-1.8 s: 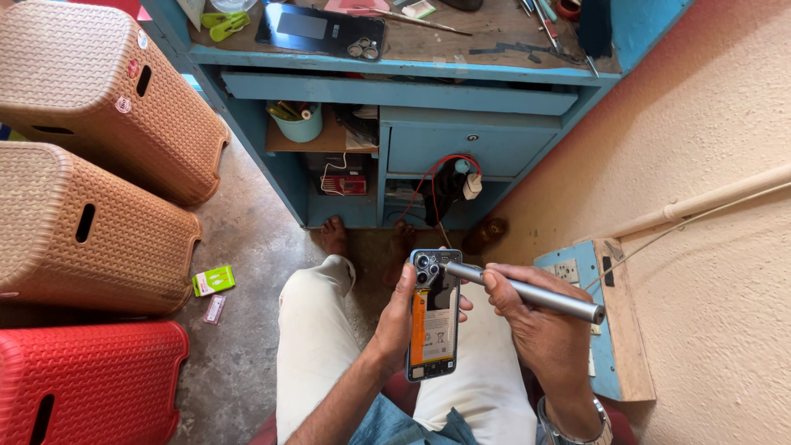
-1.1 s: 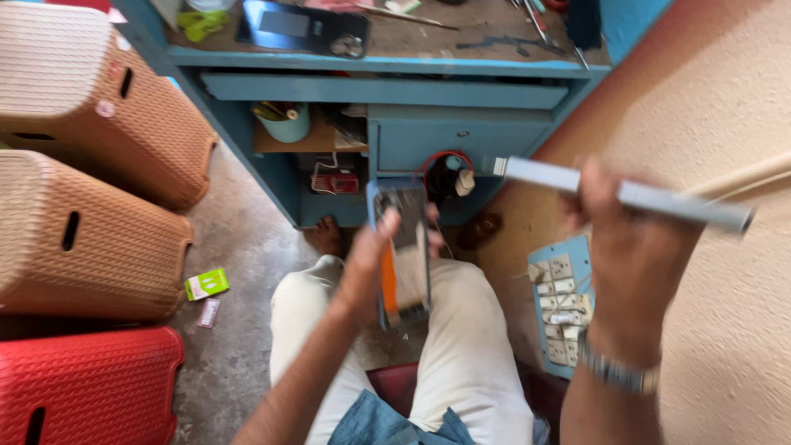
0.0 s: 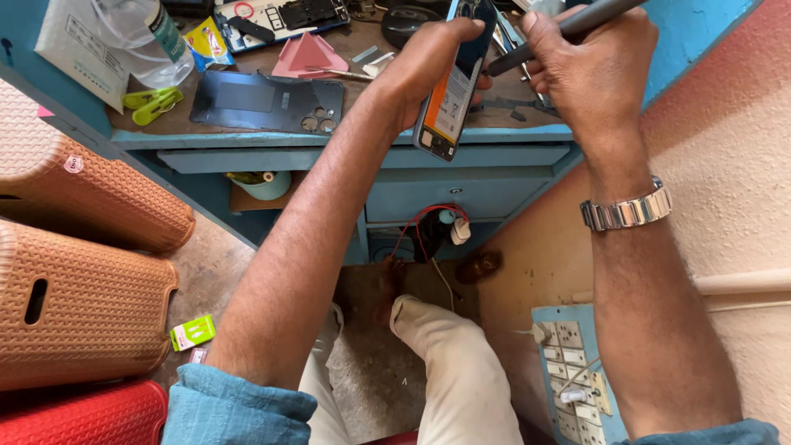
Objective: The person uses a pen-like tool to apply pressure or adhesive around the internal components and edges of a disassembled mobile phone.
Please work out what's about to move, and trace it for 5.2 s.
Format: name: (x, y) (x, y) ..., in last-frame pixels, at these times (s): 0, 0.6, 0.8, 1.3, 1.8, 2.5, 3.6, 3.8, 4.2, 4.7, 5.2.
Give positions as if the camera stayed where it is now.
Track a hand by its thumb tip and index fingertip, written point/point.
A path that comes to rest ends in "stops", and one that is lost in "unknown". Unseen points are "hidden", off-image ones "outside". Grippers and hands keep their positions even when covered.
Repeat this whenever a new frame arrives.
smartphone with exposed battery: (455, 77) (419, 82) (399, 193) (428, 390) (439, 416) (442, 415) (438, 410) (435, 410) (434, 408) (407, 203) (455, 96)
silver pen-shaped electric screwdriver: (566, 28) (677, 8) (655, 111) (530, 410) (532, 436) outside (530, 424) (525, 421) (547, 417) (692, 106) (543, 45)
left hand: (474, 27)/(483, 56) (400, 16)/(447, 42) (340, 122)/(431, 131) (380, 327)/(438, 303) (393, 353)/(443, 320) (398, 355)/(445, 320) (401, 356)/(440, 319) (398, 355)/(439, 320) (393, 353)/(434, 317) (425, 195)/(440, 160) (470, 54)/(484, 59)
right hand: (531, 11)/(531, 36) outside (610, 85)/(593, 113) (490, 385)/(488, 363) (489, 412)/(487, 384) (489, 426)/(489, 394) (482, 407)/(483, 381) (481, 404)/(480, 379) (509, 398)/(506, 375) (654, 72)/(624, 109) (529, 19)/(533, 26)

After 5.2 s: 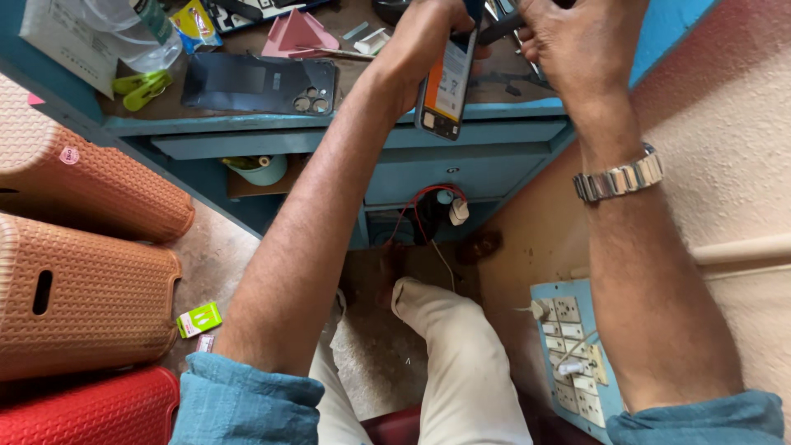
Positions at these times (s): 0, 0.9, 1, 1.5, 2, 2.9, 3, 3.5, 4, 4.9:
smartphone with exposed battery: (450, 68) (436, 319) (436, 348) (443, 380) (440, 375) (439, 371) (437, 371) (436, 371) (407, 216) (451, 68)
silver pen-shaped electric screwdriver: (538, 10) (556, 287) (541, 323) (538, 369) (535, 367) (529, 363) (526, 362) (544, 363) (664, 94) outside
left hand: (465, 23)/(479, 29) (439, 312)/(438, 225) (439, 342)/(441, 253) (446, 377)/(445, 287) (448, 365)/(443, 285) (447, 361)/(439, 286) (446, 362)/(438, 286) (440, 366)/(434, 285) (413, 207)/(435, 162) (458, 55)/(481, 54)
right hand: outside (528, 266)/(521, 255) (512, 302)/(507, 287) (498, 347)/(497, 329) (493, 348)/(494, 331) (486, 349)/(487, 330) (485, 349)/(487, 330) (506, 349)/(505, 326) (617, 75)/(602, 105) outside

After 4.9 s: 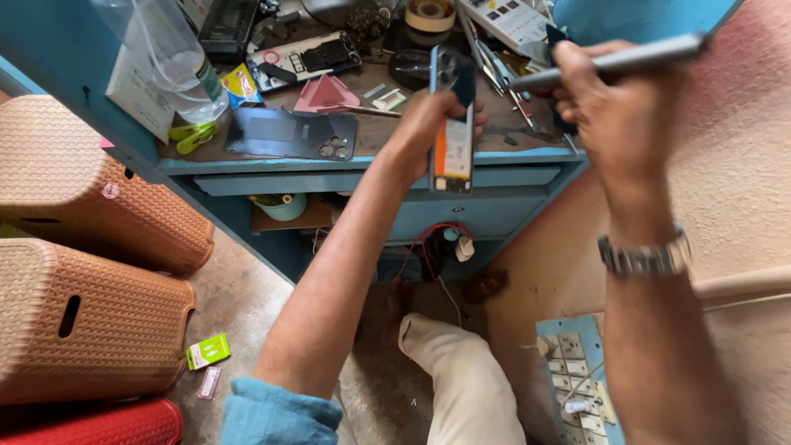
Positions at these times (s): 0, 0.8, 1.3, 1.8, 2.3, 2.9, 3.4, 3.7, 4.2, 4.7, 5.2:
smartphone with exposed battery: (452, 120) (421, 372) (397, 376) (395, 383) (414, 377) (423, 380) (429, 370) (419, 392) (413, 400) stops
silver pen-shaped electric screwdriver: (606, 64) (535, 378) (493, 393) (604, 329) (482, 397) (590, 310) (483, 376) (551, 378) (481, 417) (477, 418) (476, 401)
left hand: (458, 110)/(478, 108) (421, 372)/(441, 319) (394, 367)/(412, 322) (387, 368)/(411, 328) (397, 347)/(435, 339) (404, 350)/(439, 332) (404, 338)/(439, 331) (383, 339)/(438, 344) (370, 342)/(432, 338) (373, 346)/(433, 342) (377, 349)/(435, 347)
right hand: (569, 45)/(566, 55) (510, 361)/(499, 354) (467, 376)/(470, 360) (607, 313)/(587, 312) (451, 390)/(454, 364) (590, 288)/(573, 289) (459, 343)/(460, 335) (524, 352)/(515, 343) (454, 403)/(449, 386) (446, 405)/(444, 385) (442, 396)/(441, 382)

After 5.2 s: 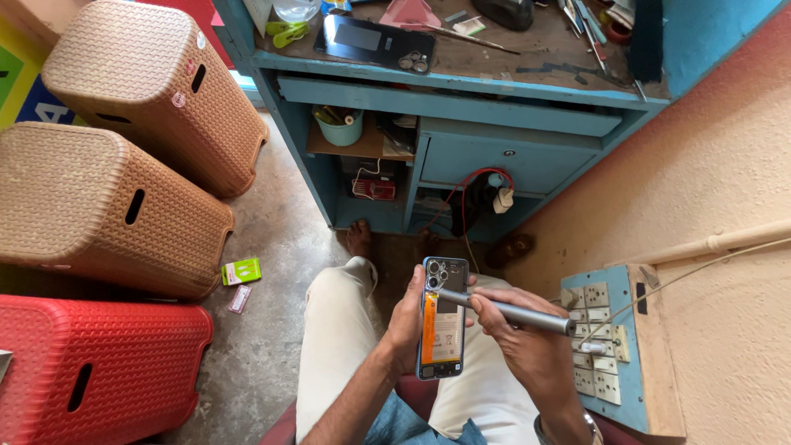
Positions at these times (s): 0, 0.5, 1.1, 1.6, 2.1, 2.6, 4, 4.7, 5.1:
smartphone with exposed battery: (442, 318) (442, 318) (441, 314) (455, 186) (530, 59) (526, 56) (434, 306) (435, 302) (429, 297)
silver pen-shaped electric screwdriver: (506, 310) (501, 311) (522, 307) (679, 113) (629, 20) (684, 4) (531, 382) (498, 396) (489, 384)
left hand: (413, 267)/(465, 276) (413, 268)/(465, 278) (409, 262)/(461, 267) (457, 141)/(482, 146) (547, 38)/(554, 52) (535, 32)/(551, 46) (404, 270)/(453, 261) (403, 271)/(449, 261) (407, 270)/(444, 264)
right hand: (475, 302)/(474, 292) (471, 303)/(469, 291) (495, 295)/(492, 284) (653, 88)/(635, 112) (599, 7)/(597, 25) outside (509, 369)/(506, 355) (466, 383)/(469, 369) (461, 375)/(464, 361)

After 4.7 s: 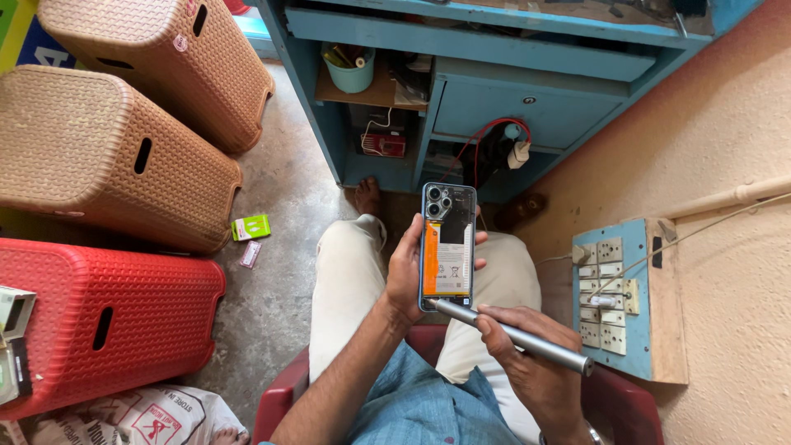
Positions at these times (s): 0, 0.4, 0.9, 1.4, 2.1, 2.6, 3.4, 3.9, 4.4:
silver pen-shaped electric screwdriver: (512, 335) (502, 325) (514, 328) (515, 326) (534, 325) (527, 323) (524, 323) (522, 325) (519, 327)
right hand: (479, 323)/(482, 310) (474, 316)/(477, 303) (481, 318)/(483, 306) (481, 317)/(483, 304) (498, 317)/(499, 301) (492, 315)/(494, 300) (489, 315)/(490, 300) (488, 316)/(489, 301) (485, 319)/(488, 304)

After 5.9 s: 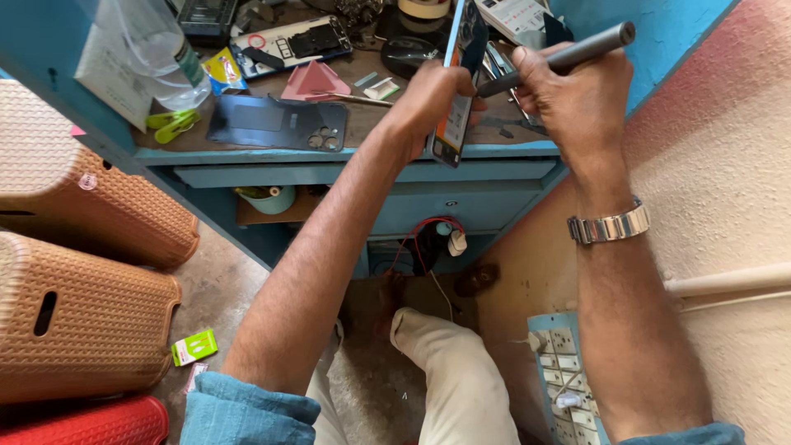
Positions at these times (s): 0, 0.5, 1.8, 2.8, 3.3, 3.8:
smartphone with exposed battery: (460, 80) (434, 90) (372, 317) (360, 325) stops
silver pen-shaped electric screwdriver: (556, 61) (641, 85) outside (456, 439) (461, 444) outside
left hand: (469, 90)/(477, 86) (432, 65)/(453, 76) (332, 290)/(389, 264) (324, 297)/(374, 273) stops
right hand: (522, 50)/(524, 62) (590, 68)/(583, 84) (424, 439)/(427, 413) (413, 436)/(415, 408) (418, 441)/(419, 410) (419, 443)/(421, 412)

